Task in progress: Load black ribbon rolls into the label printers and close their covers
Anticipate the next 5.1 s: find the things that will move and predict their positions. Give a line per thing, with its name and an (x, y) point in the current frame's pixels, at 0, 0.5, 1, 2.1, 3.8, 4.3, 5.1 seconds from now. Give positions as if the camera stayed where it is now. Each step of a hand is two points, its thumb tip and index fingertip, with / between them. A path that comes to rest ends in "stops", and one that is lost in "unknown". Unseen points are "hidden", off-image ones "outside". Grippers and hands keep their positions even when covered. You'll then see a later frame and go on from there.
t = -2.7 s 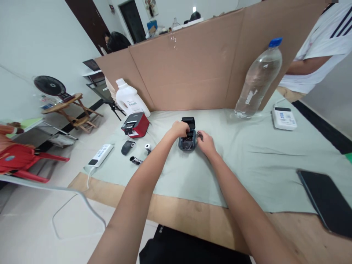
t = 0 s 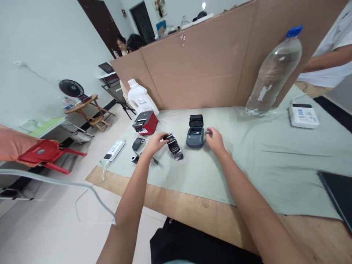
small dark gray label printer: (195, 136) (195, 136) (196, 137) (194, 135) (271, 128) stops
red and black label printer: (146, 122) (146, 122) (146, 122) (146, 122) (146, 122) (146, 123) (196, 134)
black ribbon roll with white core: (172, 142) (195, 134) (195, 133) hidden hidden hidden hidden
left hand: (169, 141)/(170, 135) (192, 129)/(197, 126) (195, 129)/(196, 125) (193, 147)/(196, 145) (146, 122)/(148, 118) (136, 124)/(139, 123) (182, 137)/(183, 132)
right hand: (207, 135)/(205, 129) (207, 135)/(205, 129) (207, 135)/(205, 129) (198, 132)/(199, 124) (183, 129)/(186, 114) unknown

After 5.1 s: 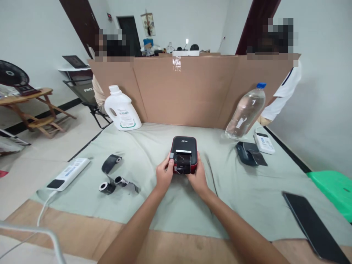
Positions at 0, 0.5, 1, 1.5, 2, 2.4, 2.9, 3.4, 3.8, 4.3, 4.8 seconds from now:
left hand: (171, 159)/(172, 153) (170, 161)/(172, 155) (170, 162)/(172, 154) (171, 162)/(171, 154) (169, 160)/(171, 153) (170, 162)/(170, 153) (170, 165)/(173, 156) (171, 164)/(176, 160) (173, 166)/(177, 159) stops

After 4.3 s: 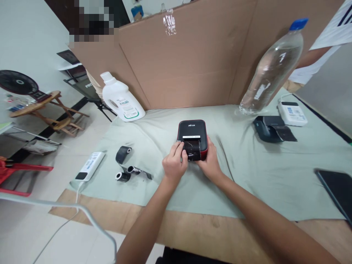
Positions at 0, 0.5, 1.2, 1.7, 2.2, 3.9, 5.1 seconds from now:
black ribbon roll with long tail: hidden hidden hidden hidden hidden (192, 143) (128, 142)
left hand: (183, 151)/(184, 142) (182, 150)/(183, 141) (184, 151)/(182, 141) (184, 156)/(180, 142) (181, 142)/(175, 147) (181, 140)/(175, 144) (129, 144)/(126, 140)

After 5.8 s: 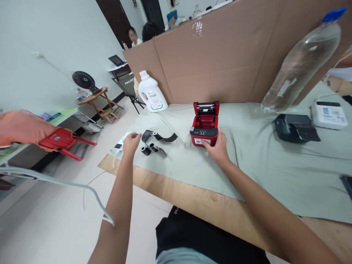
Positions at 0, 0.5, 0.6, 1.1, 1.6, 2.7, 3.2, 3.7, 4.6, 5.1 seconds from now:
black ribbon roll: (146, 151) (144, 151) (146, 150) (187, 138) (199, 136) (206, 129) (203, 129) hidden hidden hidden
left hand: (142, 137)/(141, 137) (144, 150)/(144, 148) (145, 148)/(146, 145) (192, 142)/(192, 131) (204, 141)/(200, 124) (205, 144)/(203, 132) (199, 143)/(205, 136) (197, 143)/(203, 137) (195, 127)/(194, 130) (185, 122)/(190, 118)
right hand: (202, 141)/(217, 126) (202, 142)/(216, 126) (203, 141)/(218, 125) (203, 136)/(198, 131) (206, 138)/(201, 132) (211, 125)/(209, 121) (217, 104)/(218, 104) (214, 126)/(220, 114) (213, 126)/(213, 119) (199, 136)/(210, 118)

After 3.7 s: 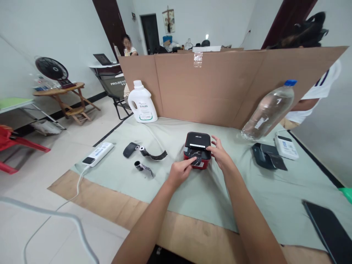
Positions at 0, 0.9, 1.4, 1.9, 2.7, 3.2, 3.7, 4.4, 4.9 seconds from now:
small dark gray label printer: (266, 155) (266, 155) (266, 155) (266, 155) (266, 155) (231, 151) (198, 147) (193, 150) (192, 150)
red and black label printer: (197, 150) (198, 151) (192, 144) (144, 124) (142, 128) stops
left hand: (190, 164)/(196, 158) (187, 146)/(187, 149) (179, 141)/(183, 136) (135, 120)/(138, 121) (123, 125)/(126, 122) (208, 207)/(217, 194) (206, 219)/(216, 198) (180, 151)/(181, 141) (180, 153)/(184, 144)
right hand: (206, 148)/(210, 136) (205, 147)/(204, 139) (193, 157)/(204, 140) (144, 132)/(154, 114) (159, 137)/(164, 126) unknown

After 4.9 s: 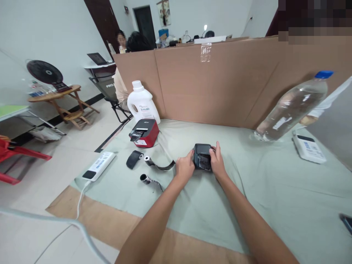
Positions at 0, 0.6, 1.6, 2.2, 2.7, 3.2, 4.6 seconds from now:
small dark gray label printer: (202, 157) (203, 157) (202, 155) (201, 148) (202, 151) hidden (202, 152)
black ribbon roll with white core: hidden hidden (204, 151) (170, 138) (165, 141) stops
black ribbon roll with long tail: (150, 161) (150, 161) (150, 161) (150, 161) (150, 161) (163, 154) (203, 155)
right hand: (210, 149)/(216, 142) (209, 153)/(210, 141) (206, 152)/(204, 148) (167, 135)/(168, 133) (144, 151)/(149, 149) (159, 149)/(162, 147) (205, 141)/(207, 135)

